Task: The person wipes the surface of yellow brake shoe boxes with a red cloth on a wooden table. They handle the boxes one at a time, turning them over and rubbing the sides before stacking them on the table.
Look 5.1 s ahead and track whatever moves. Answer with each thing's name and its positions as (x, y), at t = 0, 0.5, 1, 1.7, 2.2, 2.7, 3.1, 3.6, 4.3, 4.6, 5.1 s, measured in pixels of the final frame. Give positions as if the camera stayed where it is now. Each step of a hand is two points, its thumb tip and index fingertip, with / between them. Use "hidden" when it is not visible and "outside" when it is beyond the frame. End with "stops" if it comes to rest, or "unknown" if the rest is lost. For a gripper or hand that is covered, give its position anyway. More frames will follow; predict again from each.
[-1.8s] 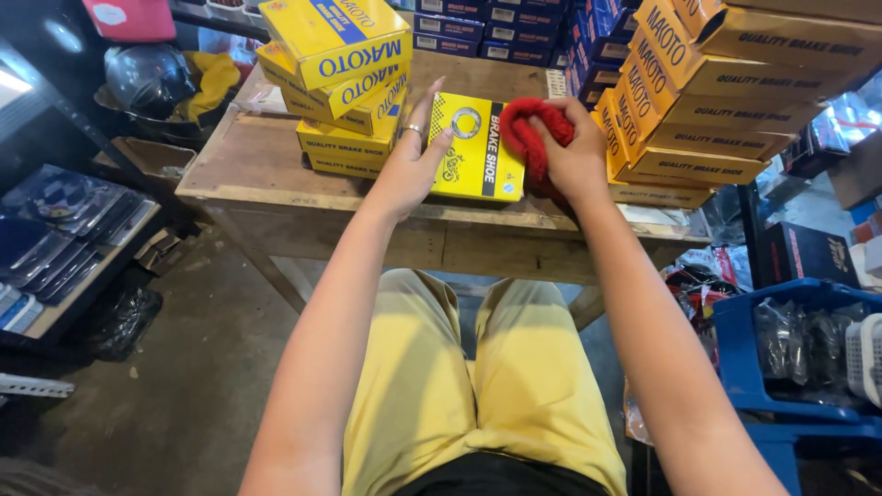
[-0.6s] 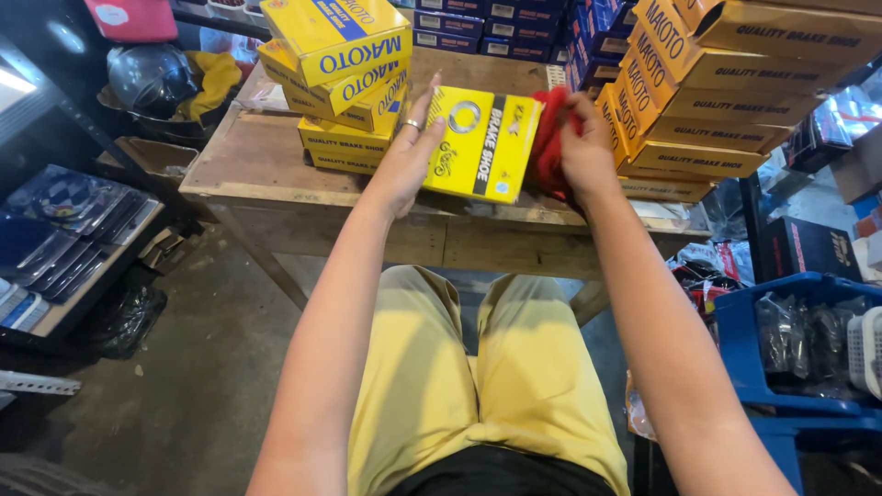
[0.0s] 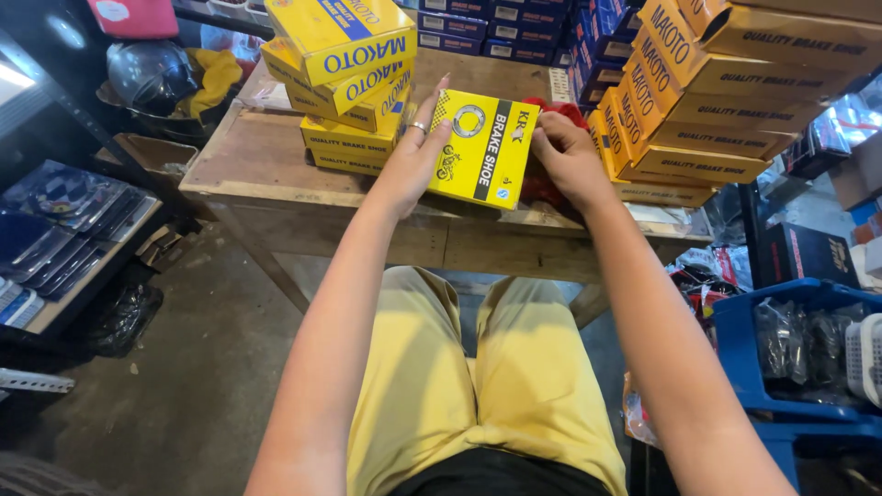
yellow KRX brake shoe box: (481, 149) (488, 152) (504, 134) (498, 125) (483, 122) (482, 129) (486, 134) (484, 127) (481, 128) stops
red cloth: (551, 154) (525, 164) stops
left hand: (451, 125)/(443, 83) (459, 130)/(443, 94) (493, 163)/(478, 126) (490, 143)/(498, 102) (480, 158)/(492, 130) (471, 153)/(483, 125) (474, 155)/(484, 134) (474, 149)/(481, 128) (478, 159)/(484, 124) (436, 190)/(444, 143) (382, 237)/(367, 197)
right hand: (531, 130)/(519, 129) (532, 132)/(528, 111) (562, 103)/(552, 90) (527, 119)/(527, 100) (512, 141)/(514, 107) (522, 130)/(518, 92) (518, 156)/(519, 115) (528, 131)/(526, 94) (507, 157)/(513, 119) stops

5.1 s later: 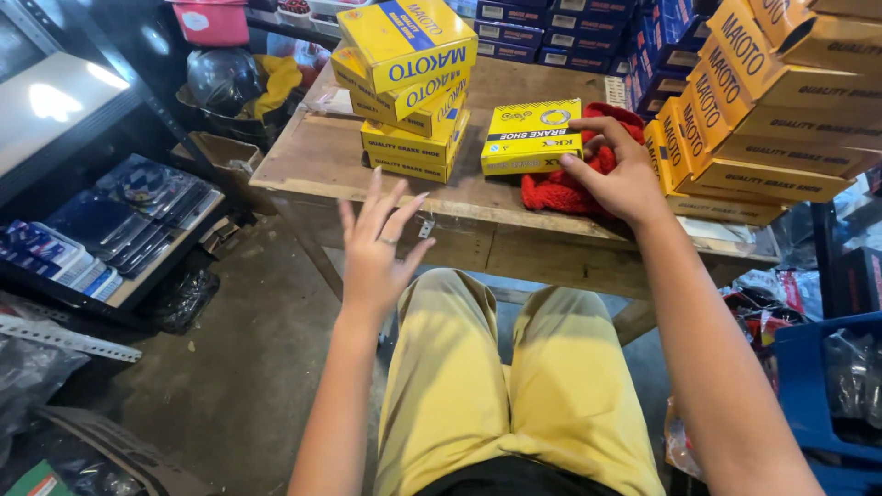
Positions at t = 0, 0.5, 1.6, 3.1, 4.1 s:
left hand: (431, 236)/(420, 196) (428, 214)/(423, 200) (439, 170)/(425, 160) (528, 126)/(527, 126) (518, 145)/(524, 140)

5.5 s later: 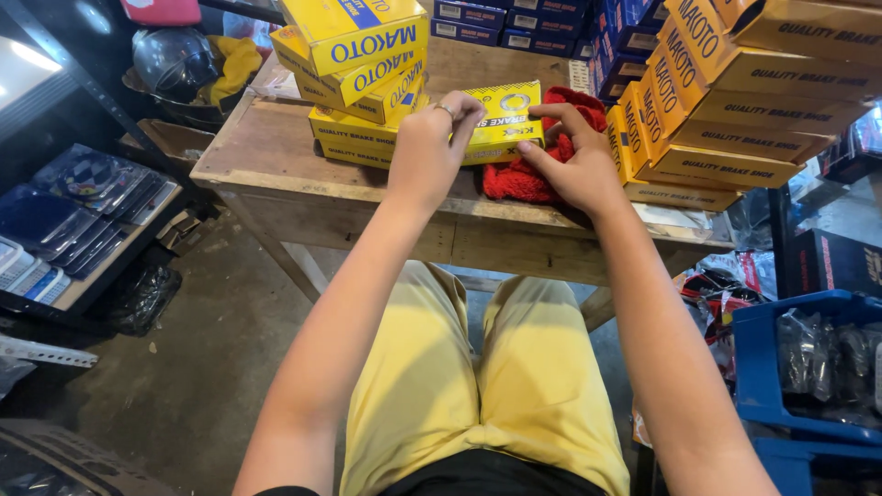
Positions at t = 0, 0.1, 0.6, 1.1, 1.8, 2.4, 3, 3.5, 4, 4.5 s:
left hand: (480, 117)/(480, 115) (483, 115)/(481, 114) (483, 125)/(483, 123) (479, 143)/(485, 144) (485, 164)/(490, 134) (481, 145)/(486, 138) (479, 113)/(483, 109) (480, 112)/(482, 109) (479, 121)/(484, 116) (476, 134)/(482, 132)

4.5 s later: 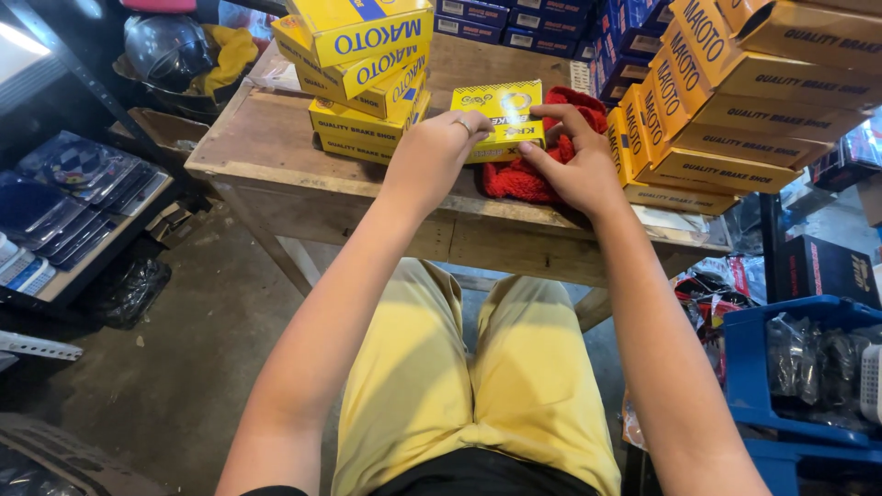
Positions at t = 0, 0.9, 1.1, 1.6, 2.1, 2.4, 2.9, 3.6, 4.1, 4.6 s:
left hand: (481, 129)/(487, 128) (489, 163)/(493, 139) (494, 164)/(496, 145) (490, 147)/(490, 141) (492, 155)/(493, 144) (497, 141)/(494, 138) (495, 142)/(494, 137) (491, 153)/(496, 135) (490, 156)/(495, 133) (486, 168)/(492, 131)

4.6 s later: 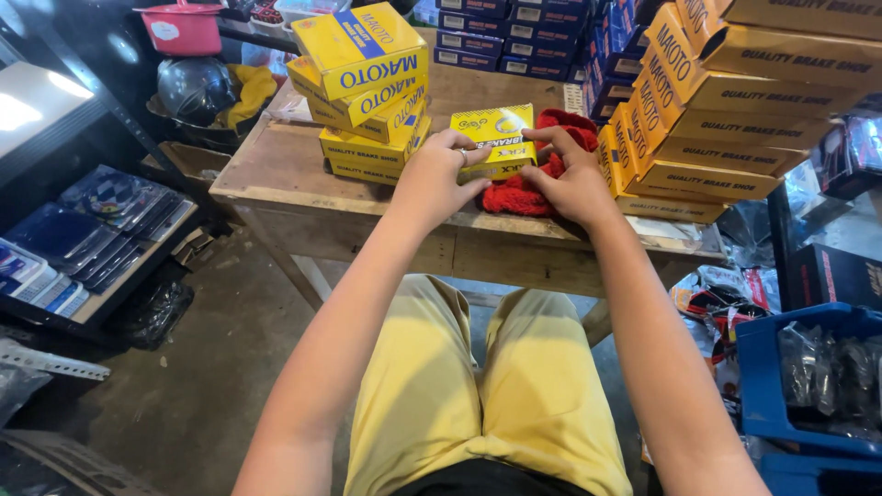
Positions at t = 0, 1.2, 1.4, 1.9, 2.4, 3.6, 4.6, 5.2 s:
yellow KRX brake shoe box: (492, 141) (490, 143) (487, 140) (481, 142) (510, 146) (509, 75) (488, 107) (487, 119)
red cloth: (536, 171) (536, 171) (536, 171) (536, 171) (545, 176) (517, 176) (523, 188) (526, 191)
left hand: (485, 187)/(490, 152) (501, 174)/(492, 129) (548, 164)/(477, 109) (526, 179)/(446, 104) (476, 217)/(481, 99) (499, 138)/(461, 48) (525, 101)/(453, 51) (531, 130)/(523, 69)
right hand: (521, 173)/(524, 137) (539, 146)/(527, 127) (543, 145)/(529, 123) (560, 123)/(556, 109) (572, 127)/(532, 115) (515, 172)/(532, 108) (529, 148)/(519, 137) (529, 149)/(520, 137)

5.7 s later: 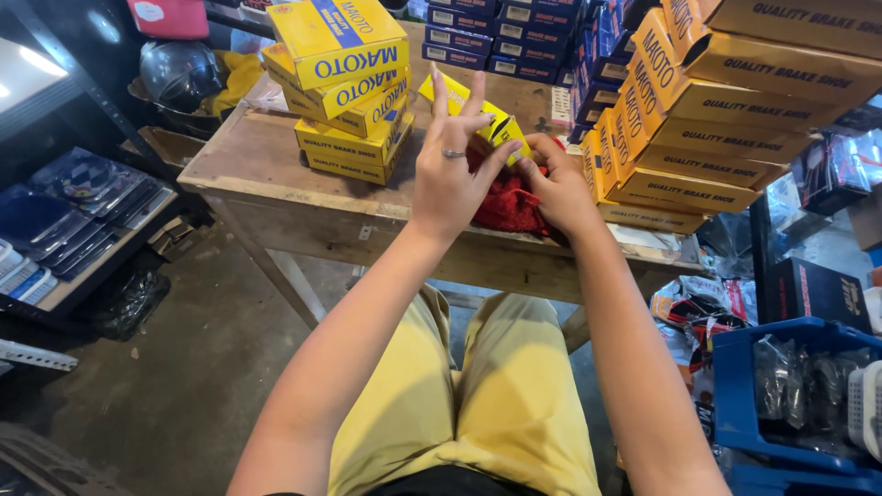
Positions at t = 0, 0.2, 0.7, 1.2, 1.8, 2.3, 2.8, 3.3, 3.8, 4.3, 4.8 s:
yellow KRX brake shoe box: (478, 118) (481, 117) (493, 118) (496, 116) (499, 117) (504, 112) (526, 95) (521, 110) (503, 84) (548, 81) (527, 143)
red cloth: (515, 198) (516, 200) (516, 204) (517, 198) (512, 201) (511, 201) (521, 210) (505, 206) (520, 214) (498, 198) (512, 178)
left hand: (516, 143)/(488, 128) (519, 138)/(500, 127) (519, 122)/(515, 123) (526, 126)/(506, 98) (527, 125)/(515, 105) (528, 123)/(533, 86) (564, 130)/(566, 95) (533, 89)/(551, 75) (567, 129)/(532, 89) (544, 132)/(542, 62) (471, 164)/(490, 66)
right hand: (516, 159)/(510, 148) (518, 159)/(513, 156) (520, 163)/(518, 161) (526, 161)/(522, 159) (523, 163)/(522, 162) (527, 162)/(524, 160) (526, 171)/(530, 155) (519, 167)/(519, 137) (510, 181)/(534, 126) (510, 171)/(549, 107) (526, 169)/(565, 102)

